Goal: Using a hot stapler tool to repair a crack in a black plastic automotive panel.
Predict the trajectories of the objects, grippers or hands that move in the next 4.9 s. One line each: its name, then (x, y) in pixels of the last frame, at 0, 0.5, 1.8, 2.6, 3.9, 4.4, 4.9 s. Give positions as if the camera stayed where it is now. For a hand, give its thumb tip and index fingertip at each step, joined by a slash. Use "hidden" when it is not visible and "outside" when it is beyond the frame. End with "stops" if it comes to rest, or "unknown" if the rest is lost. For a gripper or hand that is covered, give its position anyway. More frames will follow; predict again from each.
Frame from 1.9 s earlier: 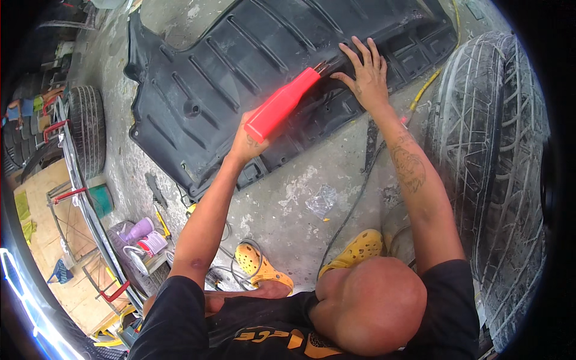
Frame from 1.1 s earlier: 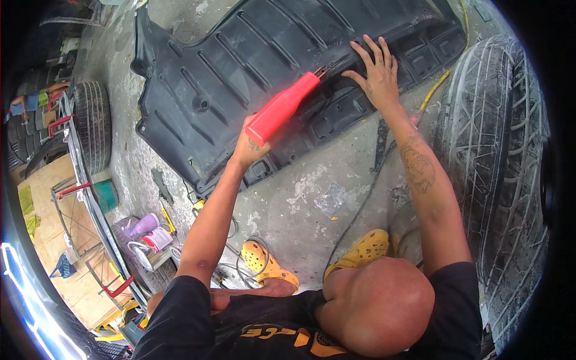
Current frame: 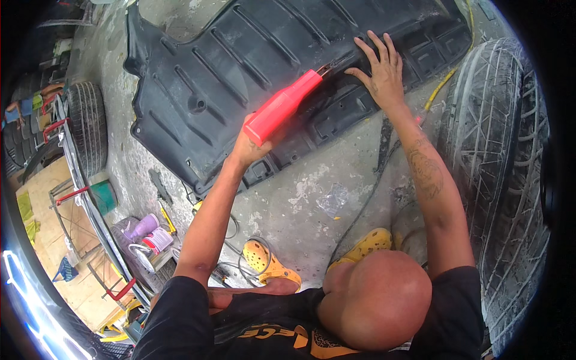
left hand: (280, 136)/(278, 122) (279, 139)/(281, 124) (293, 131)/(294, 117) (286, 132)/(290, 120) stops

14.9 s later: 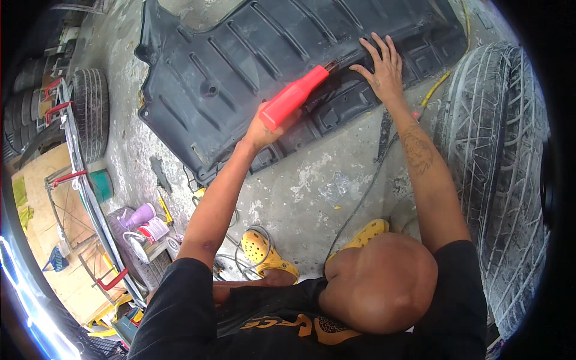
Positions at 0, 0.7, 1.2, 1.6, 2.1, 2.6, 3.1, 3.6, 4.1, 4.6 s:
red hot stapler gun: (292, 97) (292, 97) (292, 97) (292, 97) (292, 97) (256, 121) (162, 217) (211, 239) (213, 242) (211, 256)
left hand: (298, 114)/(299, 106) (299, 117)/(300, 103) (296, 114)/(298, 108) (297, 115)/(299, 108) (296, 116)/(298, 107) (267, 143)/(266, 132) (169, 237)/(166, 222) (208, 253)/(210, 242) (213, 258)/(212, 244) (204, 272)/(211, 253)

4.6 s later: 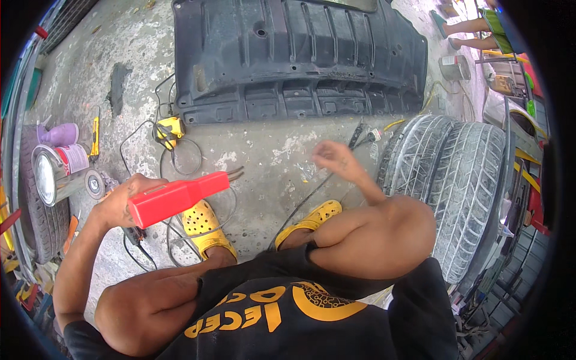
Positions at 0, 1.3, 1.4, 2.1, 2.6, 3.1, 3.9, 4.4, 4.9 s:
red hot stapler gun: (176, 198) (200, 142) (207, 146) (212, 158) (209, 154) (204, 153) (196, 157) (196, 159) (196, 164)
left hand: (160, 221)/(175, 195) (203, 175)/(208, 151) (208, 179)/(213, 157) (212, 188)/(214, 170) (207, 185)/(213, 163) (200, 179)/(203, 161) (193, 178)/(201, 157) (197, 182)/(193, 166) (194, 182)/(191, 165)
right hand: (314, 158)/(314, 155) (335, 87)/(334, 88) (339, 90)/(340, 91) (343, 93)/(345, 93) (343, 91)/(340, 87) (324, 133)/(319, 126) (324, 113)/(314, 111) (323, 118)/(315, 117) (321, 121)/(316, 116)

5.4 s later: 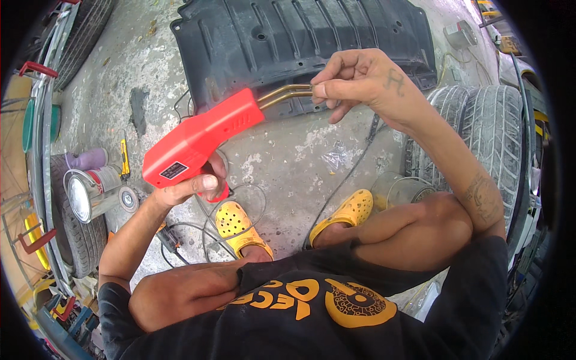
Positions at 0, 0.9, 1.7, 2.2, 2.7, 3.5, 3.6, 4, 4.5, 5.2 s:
red hot stapler gun: (203, 140) (181, 161) (171, 148) (161, 158) (158, 158) (149, 174) (148, 172) (150, 173) (166, 142) (205, 99)
small metal wire staple: hidden hidden (299, 74) (315, 74) (318, 80) (312, 107) (298, 100) (292, 94) (279, 78) hidden
left hand: (216, 183)/(222, 172) (199, 191)/(200, 173) (191, 200)/(194, 185) (180, 221)/(192, 200) (180, 222)/(191, 199) (180, 226)/(181, 203) (183, 218)/(181, 196) (192, 199)/(189, 169) (181, 159)/(186, 137) (202, 119)/(206, 106)
right hand: (320, 89)/(317, 89) (323, 91)/(309, 95) (318, 72)/(295, 63) (331, 100)/(327, 70) (336, 104)/(337, 74) (338, 136)/(358, 127) (331, 132)/(345, 120) (323, 120)/(330, 95) (325, 80)/(318, 47) (284, 95)/(287, 73)

